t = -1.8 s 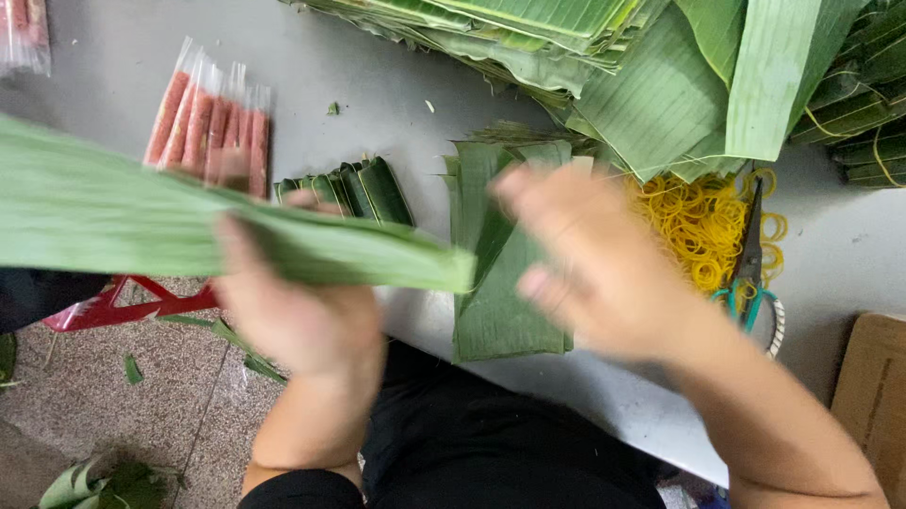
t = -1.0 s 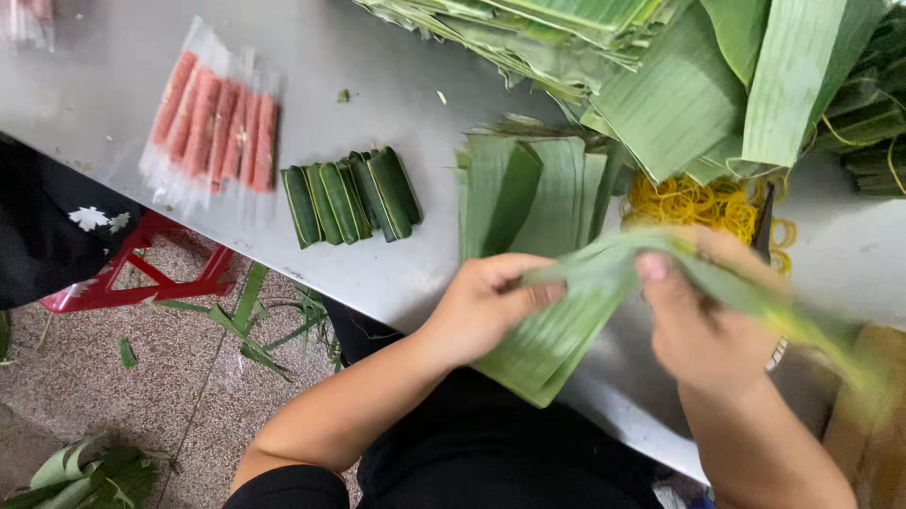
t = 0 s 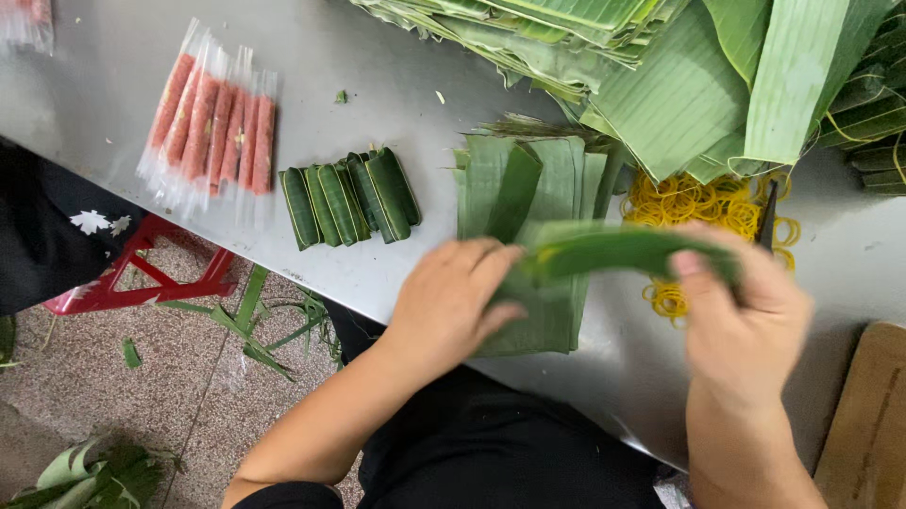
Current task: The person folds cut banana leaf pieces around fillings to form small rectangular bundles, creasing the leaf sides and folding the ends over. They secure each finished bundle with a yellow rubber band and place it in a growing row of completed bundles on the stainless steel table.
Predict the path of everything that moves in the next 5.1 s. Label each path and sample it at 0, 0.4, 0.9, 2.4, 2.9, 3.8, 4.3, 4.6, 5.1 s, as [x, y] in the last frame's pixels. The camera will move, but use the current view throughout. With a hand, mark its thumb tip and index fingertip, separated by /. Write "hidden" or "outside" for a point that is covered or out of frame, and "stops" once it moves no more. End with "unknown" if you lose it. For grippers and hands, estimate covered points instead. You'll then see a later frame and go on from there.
banana leaf lining strips: [595, 254] [551, 223] [534, 241] [525, 246] [524, 244] [521, 221] [515, 276] [528, 273] [526, 264]
banana leaf wrapper bundle: [538, 219] [538, 219] [538, 219] [538, 219] [538, 219] [538, 219] [538, 219] [538, 219] [523, 272]
left hand: [516, 308]/[515, 254] [485, 243]/[475, 187] [386, 191]/[372, 162] [487, 285]/[488, 295] [513, 333]/[506, 286] [504, 259]/[508, 237] [499, 362]/[509, 334] [509, 297]/[514, 286] [508, 307]/[506, 281]
right hand: [671, 256]/[670, 237] [552, 295]/[535, 279] [530, 322]/[501, 296] [577, 300]/[558, 314] [552, 330]/[550, 294] [540, 271]/[536, 255] [539, 330]/[532, 300] [543, 306]/[548, 282] [531, 308]/[533, 275]

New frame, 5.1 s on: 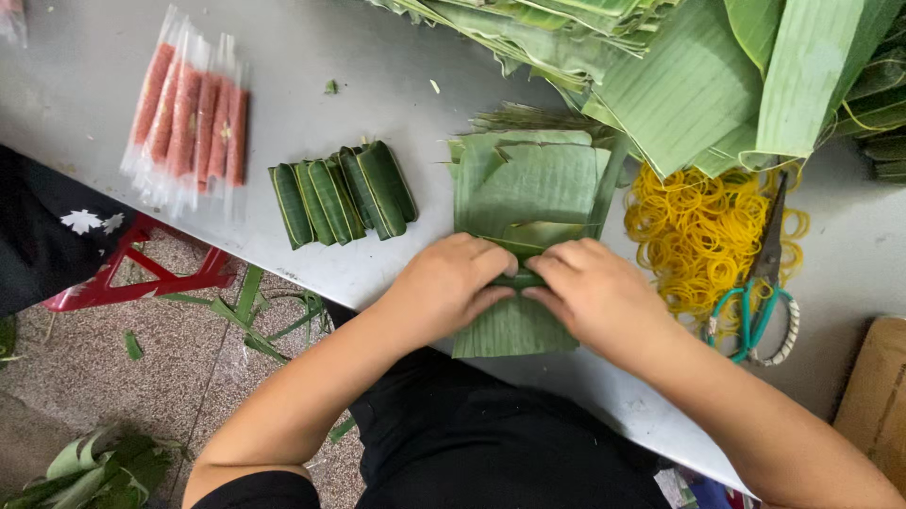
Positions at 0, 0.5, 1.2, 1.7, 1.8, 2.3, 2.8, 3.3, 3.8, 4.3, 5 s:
banana leaf wrapper bundle: [524, 269] [523, 244] [521, 207] [502, 247] [505, 279] [545, 319] [538, 326] [538, 335] [548, 329] [547, 320] [554, 310]
left hand: [508, 299]/[506, 273] [514, 269]/[513, 240] [515, 229]/[510, 173] [534, 271]/[531, 237] [524, 288]/[521, 249] [529, 350]/[543, 237] [525, 327]/[535, 268] [514, 330]/[563, 297] [521, 372]/[558, 284] [552, 373]/[538, 258] [546, 378]/[550, 249]
right hand: [531, 299]/[534, 266] [536, 266]/[537, 236] [543, 228]/[535, 191] [537, 288]/[553, 219] [536, 320]/[540, 259] [536, 357]/[547, 257] [525, 346]/[522, 285] [512, 343]/[516, 305] [569, 294]/[557, 283] [649, 223]/[664, 204] [673, 234]/[677, 233]

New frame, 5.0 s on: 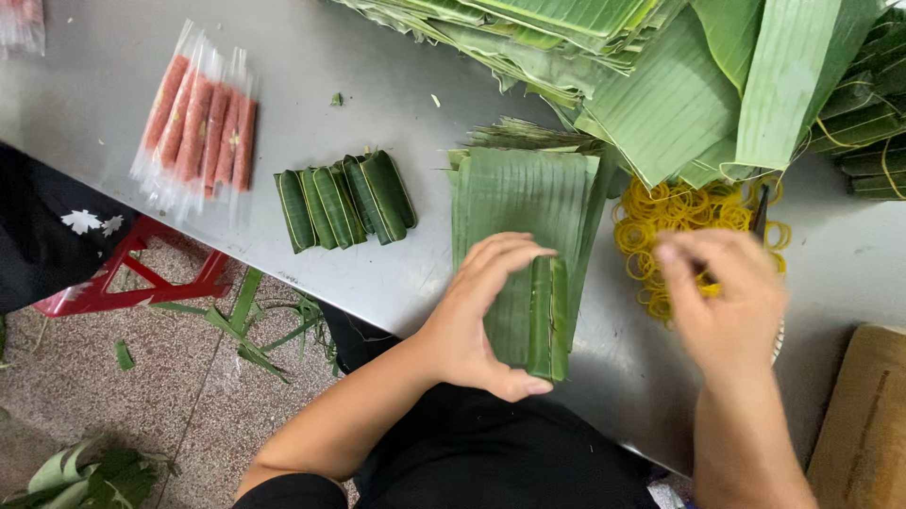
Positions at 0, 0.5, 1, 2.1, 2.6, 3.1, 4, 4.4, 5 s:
banana leaf wrapper bundle: [548, 317] [545, 312] [528, 280] [551, 328] [382, 227] [345, 212] stops
yellow rubber band: [679, 254] [566, 272] [526, 277] [583, 342] [386, 227] [355, 210] stops
banana leaf lining strips: [781, 81] [781, 81] [781, 81] [781, 81] [781, 81] [832, 61] [609, 202] [537, 181] [551, 206]
left hand: [541, 386]/[545, 259] [532, 366]/[544, 250] [506, 303]/[536, 236] [550, 402]/[565, 266] [410, 282]/[352, 178] [455, 267]/[434, 182] [448, 209]/[479, 220] [528, 265]/[541, 240] [548, 305]/[551, 260]
right hand: [664, 247]/[668, 246] [596, 307]/[576, 301] [534, 357]/[542, 334] [589, 312]/[558, 276] [734, 203]/[765, 175] [900, 165]/[899, 123] [633, 233]/[644, 218] [566, 263]/[581, 233] [554, 251]/[585, 210]

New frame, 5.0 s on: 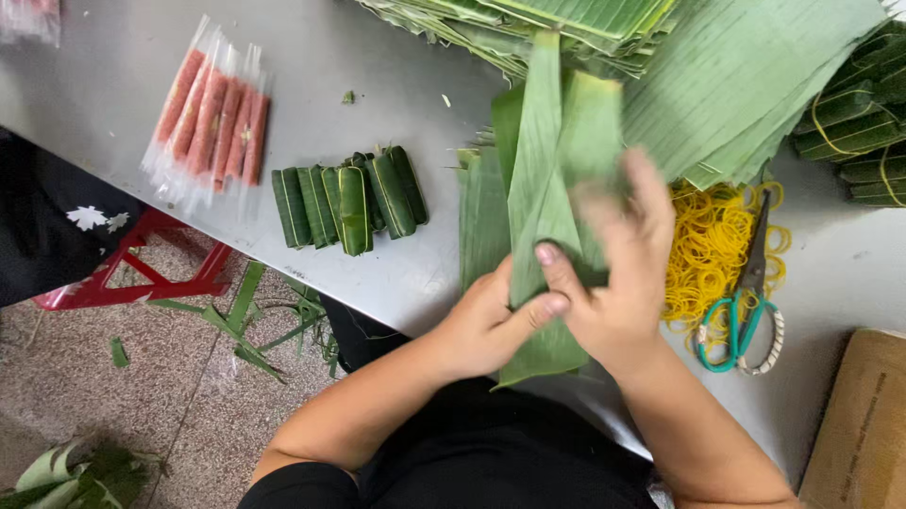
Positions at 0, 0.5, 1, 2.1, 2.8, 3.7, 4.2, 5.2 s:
banana leaf lining strips: [559, 205] [508, 331] [535, 327] [525, 240] [525, 240] [525, 240] [526, 248] [524, 222]
plastic-wrapped pink meat stick: hidden hidden hidden [495, 259] [552, 279] [522, 311] [514, 300] hidden
plastic-wrapped pink meat stick: hidden hidden hidden [451, 256] [247, 114] [258, 115] stops
left hand: [550, 306]/[553, 261] [498, 239]/[537, 256] [525, 335]/[526, 324] [447, 264]/[454, 238] [340, 176]/[312, 154] [477, 298]/[470, 301] [489, 314]/[484, 290] [499, 285]/[509, 267]
right hand: [556, 253]/[588, 213] [525, 404]/[500, 322] [556, 297]/[569, 277] [516, 303]/[507, 275] [546, 273]/[542, 230] [562, 332]/[547, 327] [534, 320]/[541, 304] [535, 279]/[533, 257]

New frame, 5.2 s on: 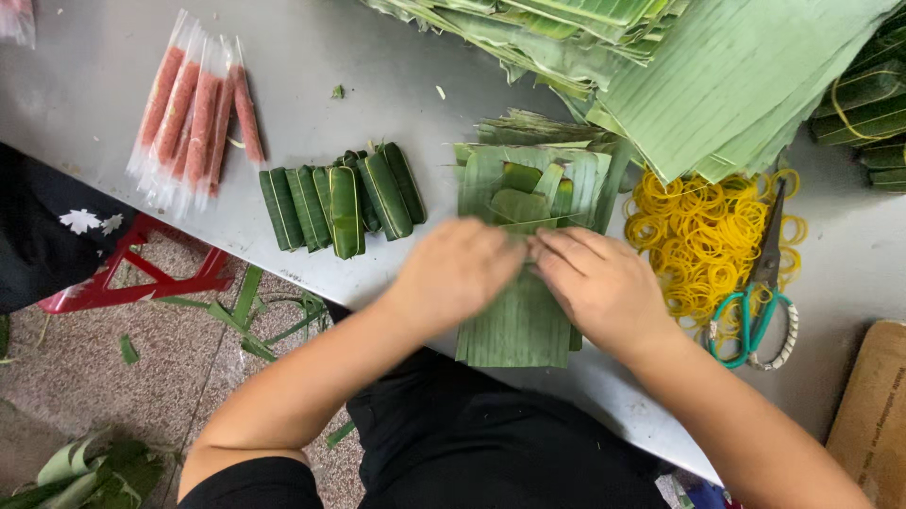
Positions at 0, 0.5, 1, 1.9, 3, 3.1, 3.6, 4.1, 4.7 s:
banana leaf lining strips: [527, 219] [519, 271] [531, 271] hidden hidden hidden hidden hidden hidden
banana leaf wrapper bundle: [515, 318] [515, 318] [515, 318] [528, 231] [503, 276] [512, 280] [528, 305] [550, 344] [546, 339]
left hand: [503, 277]/[512, 259] [505, 368]/[513, 343] [513, 283]/[513, 261] [519, 242]/[522, 207] [518, 292]/[513, 238] [527, 301]/[521, 230] [531, 361]/[516, 266] [517, 349]/[562, 296] [527, 388]/[552, 297]
right hand: [539, 271]/[537, 248] [540, 348]/[533, 306] [534, 323]/[533, 285] [545, 250]/[539, 225] [527, 342]/[517, 290] [526, 342]/[516, 291] [540, 350]/[534, 284] [541, 352]/[536, 337] [568, 299]/[542, 280]

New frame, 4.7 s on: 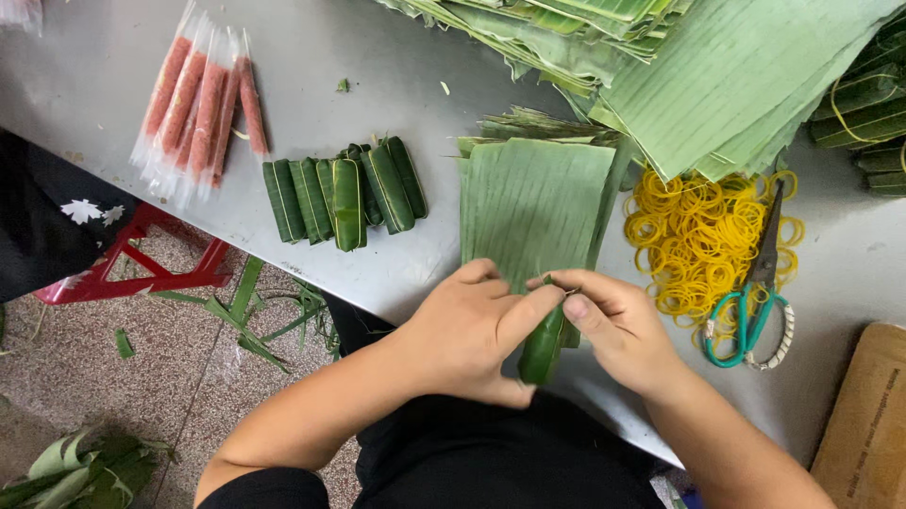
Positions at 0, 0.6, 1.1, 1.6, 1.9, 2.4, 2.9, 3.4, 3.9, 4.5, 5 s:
banana leaf wrapper bundle: [544, 336] [556, 335] [554, 313] [531, 261] [540, 280] [538, 313] [534, 285] [390, 254] [358, 207] hidden hidden
yellow rubber band: hidden hidden [606, 282] [532, 267] [532, 268] [567, 273] [551, 282] [393, 253] [365, 207] hidden hidden
broad rounded banana leaf: hidden hidden hidden hidden hidden hidden hidden hidden outside [449, 164] [468, 223]
left hand: [524, 386]/[551, 295] [543, 377]/[559, 289] [551, 379]/[547, 252] [532, 315]/[505, 207] [524, 315]/[554, 235] [550, 346]/[514, 275] [541, 338]/[530, 225] [396, 299]/[365, 198] [338, 242]/[290, 165] [373, 211]/[366, 177] [407, 242]/[409, 229]
right hand: [566, 298]/[541, 280] [617, 284]/[584, 277] [620, 277]/[625, 268] [566, 336]/[558, 338] [544, 348]/[552, 337] [569, 294]/[551, 238] [549, 315]/[532, 273] [522, 193]/[523, 179] [496, 53]/[493, 23] [602, 243]/[590, 198] [631, 237]/[620, 241]

